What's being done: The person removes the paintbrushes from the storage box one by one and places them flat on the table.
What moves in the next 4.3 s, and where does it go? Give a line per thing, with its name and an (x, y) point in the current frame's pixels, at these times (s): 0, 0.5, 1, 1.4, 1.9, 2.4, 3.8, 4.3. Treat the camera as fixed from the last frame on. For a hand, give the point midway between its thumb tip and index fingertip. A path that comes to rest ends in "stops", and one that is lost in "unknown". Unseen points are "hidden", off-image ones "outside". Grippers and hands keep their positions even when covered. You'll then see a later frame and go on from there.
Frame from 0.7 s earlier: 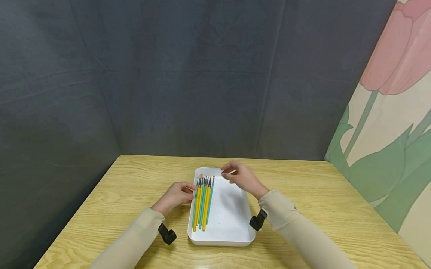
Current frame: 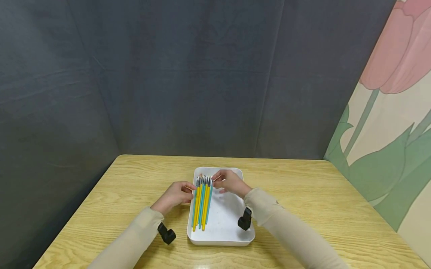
thin teal paintbrush: (210, 200) (210, 200) (210, 200) (210, 200) (210, 200) (214, 202) (222, 190) (242, 186)
right hand: (217, 183) (215, 188) (215, 191) (215, 192) (215, 192) (216, 194) (225, 179) (245, 173)

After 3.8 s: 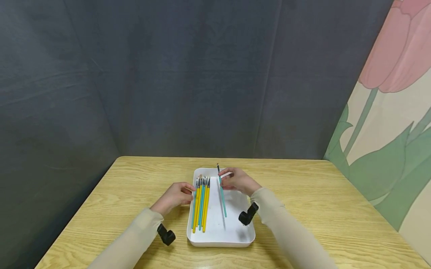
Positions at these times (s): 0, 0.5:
thin teal paintbrush: (222, 191) (241, 186)
right hand: (224, 180) (244, 174)

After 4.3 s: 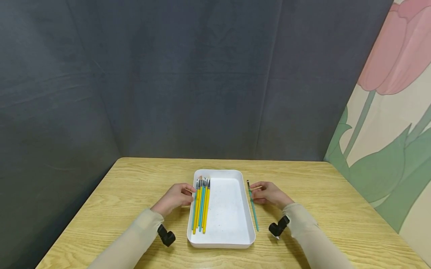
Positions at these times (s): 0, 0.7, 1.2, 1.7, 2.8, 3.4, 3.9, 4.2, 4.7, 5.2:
right hand: (255, 191) (250, 183) (236, 183) (222, 183) (212, 193) (212, 194) (211, 194) (212, 194) (214, 194) (217, 188)

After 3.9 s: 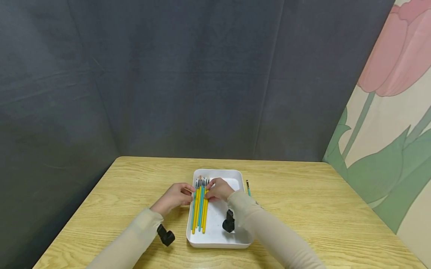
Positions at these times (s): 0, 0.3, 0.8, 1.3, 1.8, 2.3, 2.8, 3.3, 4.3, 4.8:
thick yellow paintbrush: (206, 205) (207, 205) (210, 205) (214, 202) (228, 198) (252, 197) (260, 200) (259, 203) stops
right hand: (211, 194) (211, 194) (213, 193) (216, 188) (230, 184) (253, 182) (262, 187) (260, 190) stops

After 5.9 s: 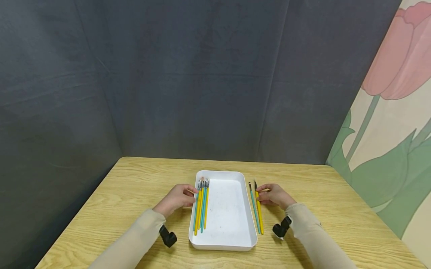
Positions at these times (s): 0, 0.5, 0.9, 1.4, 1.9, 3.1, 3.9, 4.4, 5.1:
right hand: (262, 195) (262, 195) (262, 195) (262, 195) (252, 183) (213, 192) (212, 197) stops

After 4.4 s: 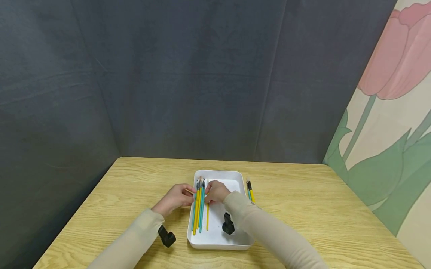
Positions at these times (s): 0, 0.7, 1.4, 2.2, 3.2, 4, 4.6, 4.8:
thin yellow paintbrush: (207, 205) (209, 205) (219, 191) (244, 188) (259, 204) stops
right hand: (210, 199) (212, 198) (222, 181) (247, 180) (261, 195) stops

